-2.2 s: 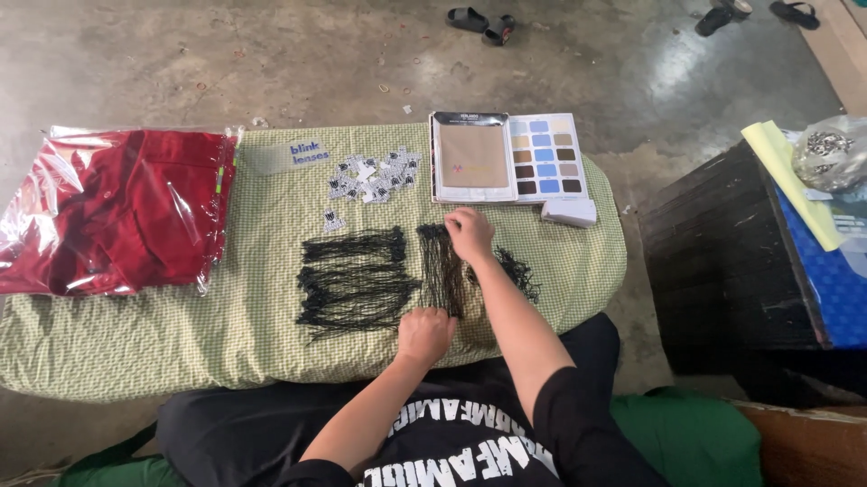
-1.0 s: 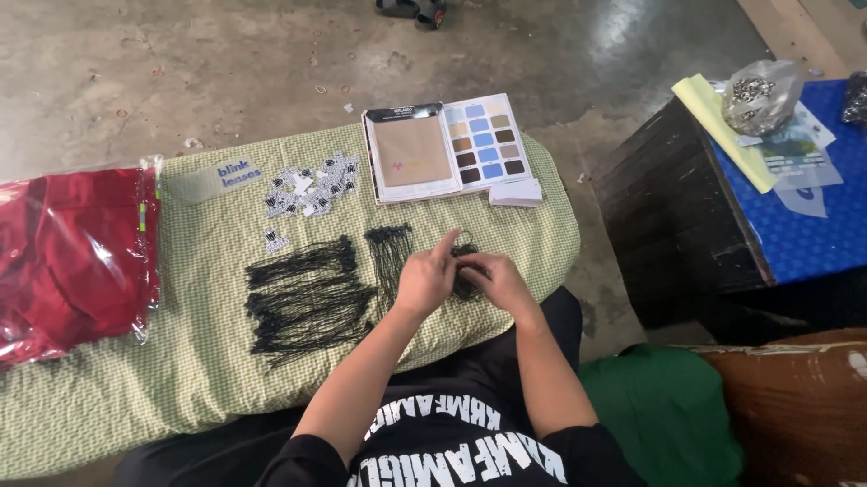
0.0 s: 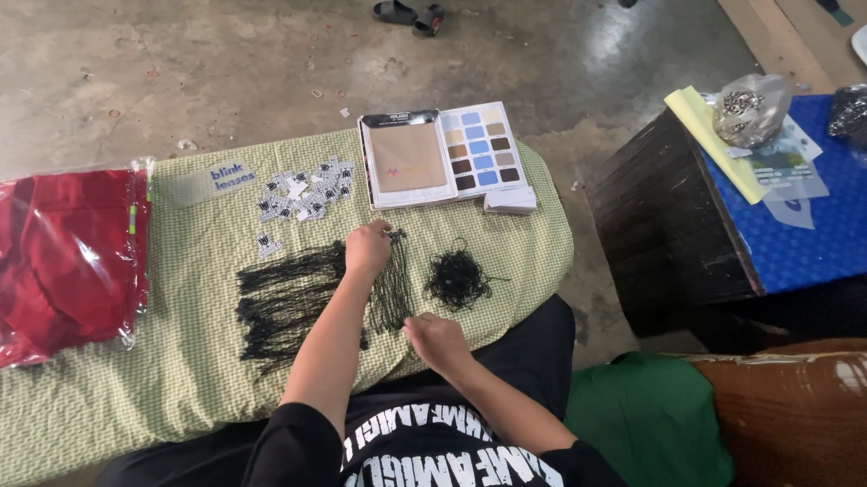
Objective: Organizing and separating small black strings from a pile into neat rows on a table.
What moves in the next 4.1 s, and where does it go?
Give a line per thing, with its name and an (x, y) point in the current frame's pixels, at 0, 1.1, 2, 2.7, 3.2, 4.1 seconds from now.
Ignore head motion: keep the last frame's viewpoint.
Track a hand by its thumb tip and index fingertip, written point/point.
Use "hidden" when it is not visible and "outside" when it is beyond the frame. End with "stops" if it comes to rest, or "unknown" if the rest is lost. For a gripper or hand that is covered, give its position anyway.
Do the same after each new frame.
tangled pile of black strings: (457, 279) (457, 279) (461, 274) (489, 270) stops
single black string: hidden hidden hidden (445, 282) (429, 269) (424, 284)
left hand: (385, 240)/(388, 231) (442, 273)/(440, 275) (454, 296)/(452, 294) (442, 287)/(442, 276) (389, 264)/(388, 256) (425, 299)/(420, 278)
right hand: (407, 327)/(412, 330) (429, 325)/(433, 320) (466, 289)/(465, 280) (444, 289)/(445, 270) (465, 281)/(463, 277) (428, 285)/(423, 277)

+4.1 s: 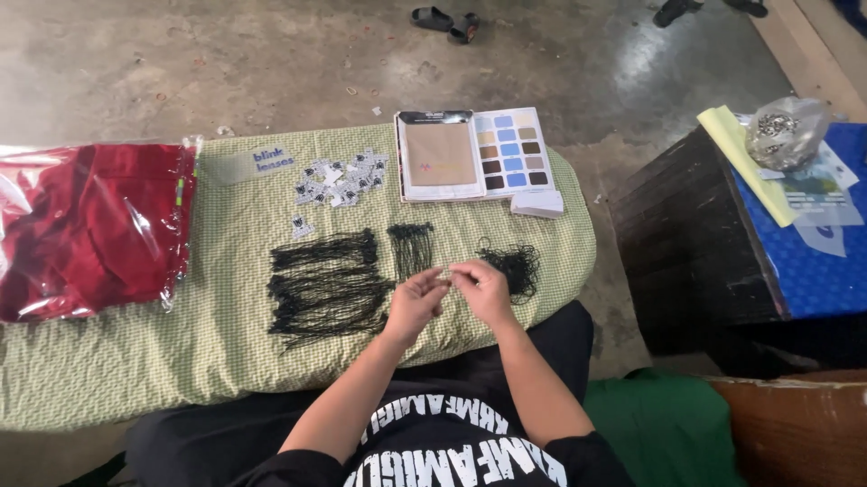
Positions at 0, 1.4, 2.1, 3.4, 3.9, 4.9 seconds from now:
tangled pile of black strings: (511, 269) (511, 269) (510, 265) (485, 284) (489, 291) (471, 266)
single black string: (446, 275) (429, 262) hidden hidden hidden hidden
single black string: hidden hidden hidden hidden (557, 261) (482, 306)
left hand: (446, 289)/(442, 270) (427, 317)/(425, 320) (455, 314)/(447, 315) (491, 300)/(491, 302) (471, 299)/(473, 295) (476, 272)/(485, 276)
right hand: (450, 276)/(446, 267) (421, 223)/(422, 221) (465, 265)/(470, 253) (521, 263)/(514, 266) (557, 265)/(550, 266) (474, 333)/(477, 336)

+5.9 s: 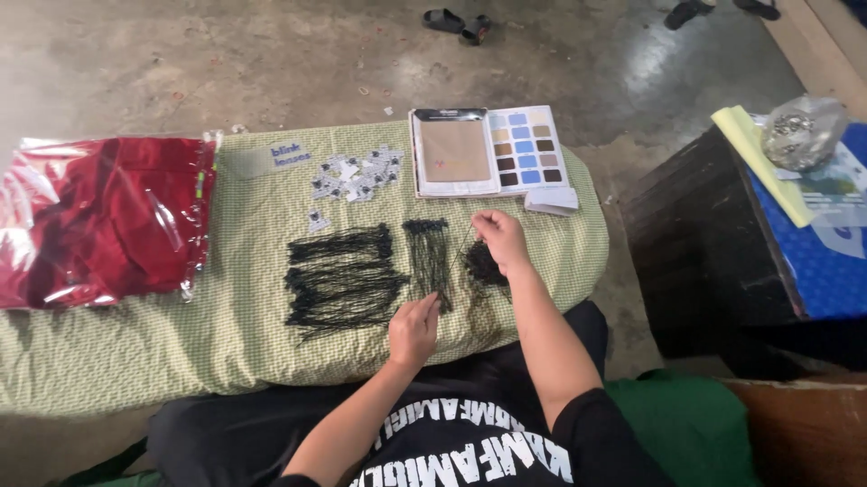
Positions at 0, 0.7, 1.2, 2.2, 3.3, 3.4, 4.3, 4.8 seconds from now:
tangled pile of black strings: (484, 264) (484, 264) (481, 263) (517, 262) stops
single black string: (458, 260) (439, 258) hidden hidden hidden hidden hidden hidden
single black string: hidden hidden hidden hidden hidden hidden (477, 273) (459, 268)
left hand: (435, 304)/(435, 296) (441, 311)/(437, 316) (457, 312)/(450, 309) (483, 274)/(484, 271) (483, 298)/(472, 271) (491, 289)/(484, 263) (463, 296)/(466, 290) (442, 319)/(440, 317)
right hand: (475, 218)/(473, 219) (433, 216)/(433, 221) (465, 245)/(470, 232) (522, 268)/(519, 238) (509, 276)/(502, 274) (500, 289)/(494, 290) (493, 257)/(488, 253) (477, 220)/(477, 212)

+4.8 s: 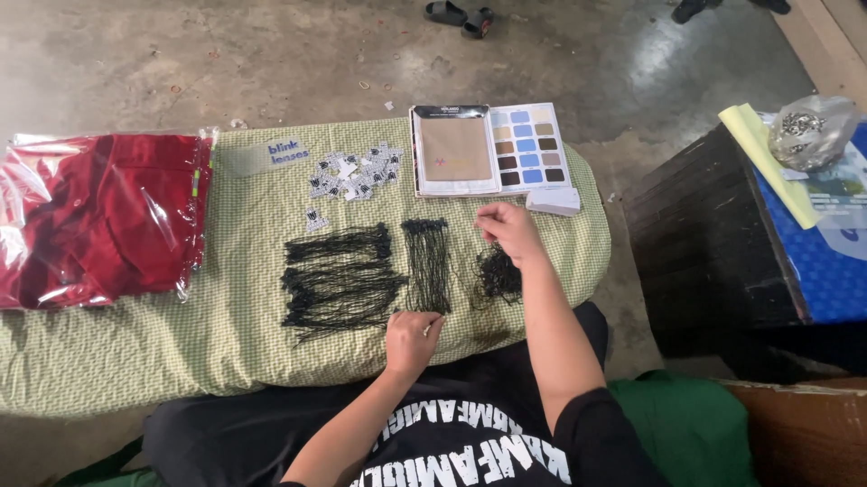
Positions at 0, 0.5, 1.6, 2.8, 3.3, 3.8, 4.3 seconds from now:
single black string: hidden hidden hidden (463, 295) (460, 293) (460, 281) (431, 266)
left hand: (441, 319)/(439, 318) (441, 313)/(441, 313) (457, 303)/(455, 303) (469, 297)/(469, 289) (449, 287)/(452, 286) (459, 316)/(460, 314) (438, 314)/(425, 327)
right hand: (477, 220)/(477, 212) (439, 216)/(438, 215) (459, 279)/(466, 288) (470, 317)/(462, 300) (462, 301)/(466, 301) (462, 253)/(462, 256) (418, 220)/(425, 223)

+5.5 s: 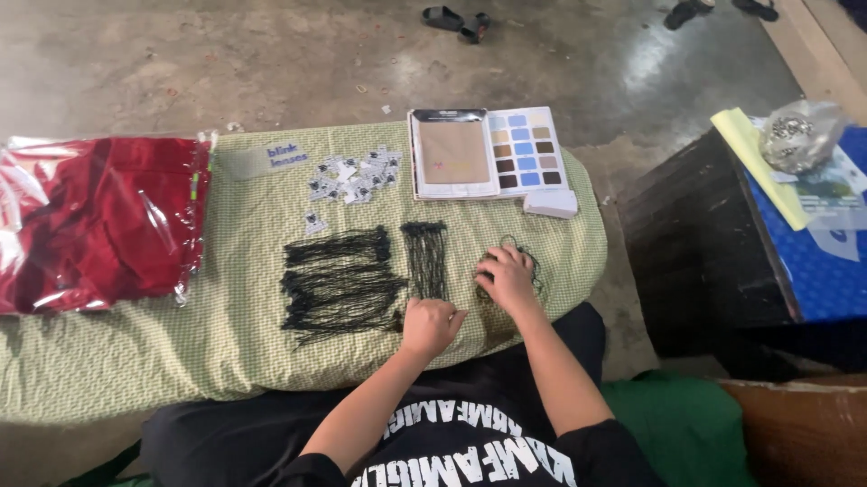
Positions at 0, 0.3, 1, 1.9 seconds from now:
left hand: (464, 313)/(451, 320) (475, 303)/(470, 308) (480, 291)/(480, 286) (457, 275)/(458, 277)
right hand: (477, 277)/(478, 270) (522, 252)/(520, 249) (487, 297)/(479, 298) (510, 288)/(503, 284)

